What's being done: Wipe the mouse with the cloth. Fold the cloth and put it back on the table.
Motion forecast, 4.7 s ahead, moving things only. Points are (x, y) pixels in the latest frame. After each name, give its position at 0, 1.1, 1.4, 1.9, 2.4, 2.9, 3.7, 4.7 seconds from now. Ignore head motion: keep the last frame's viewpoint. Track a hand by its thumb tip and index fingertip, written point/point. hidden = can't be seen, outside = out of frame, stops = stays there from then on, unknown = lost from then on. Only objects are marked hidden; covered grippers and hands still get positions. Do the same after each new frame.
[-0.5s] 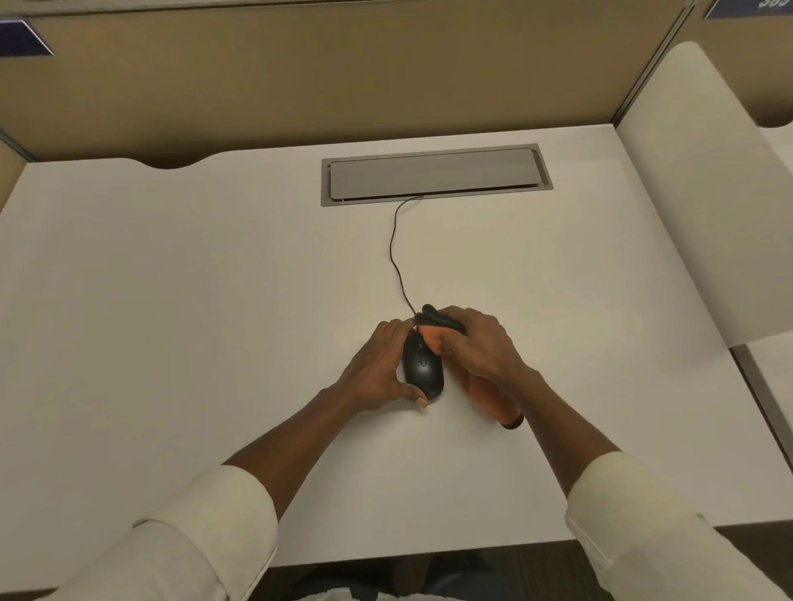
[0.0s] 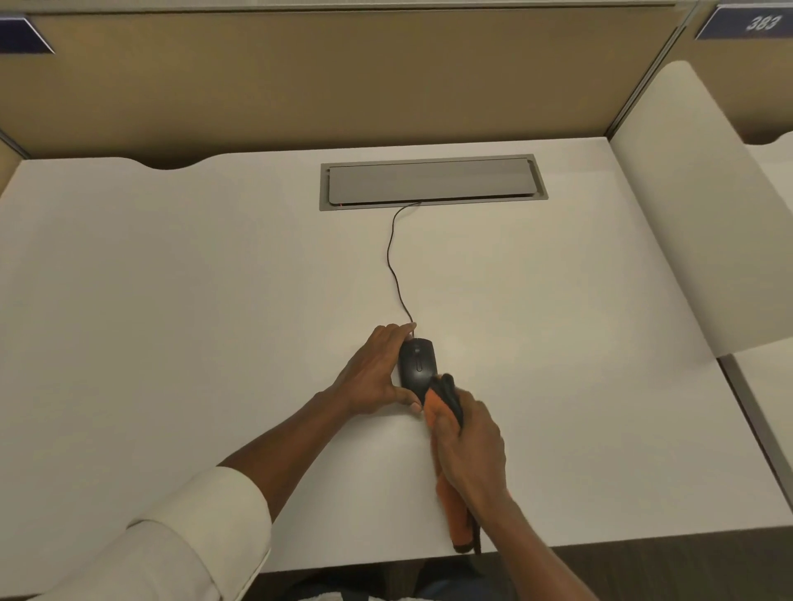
orange cloth with black trim: (449, 459) (495, 421) (497, 419) (484, 348) (371, 296) (240, 241) (234, 204) (246, 208)
left hand: (425, 407)/(412, 328) (486, 384)/(464, 388) (498, 406)/(465, 396) (435, 361)/(414, 369) (306, 284)/(287, 274) (161, 231)/(145, 210) (172, 174)/(190, 166) (227, 245)/(223, 189)
right hand: (442, 404)/(443, 397) (498, 365)/(484, 351) (500, 373)/(490, 370) (533, 292)/(513, 307) (417, 247)/(419, 245) (297, 203)/(304, 185) (296, 177)/(281, 174) (253, 234)/(282, 187)

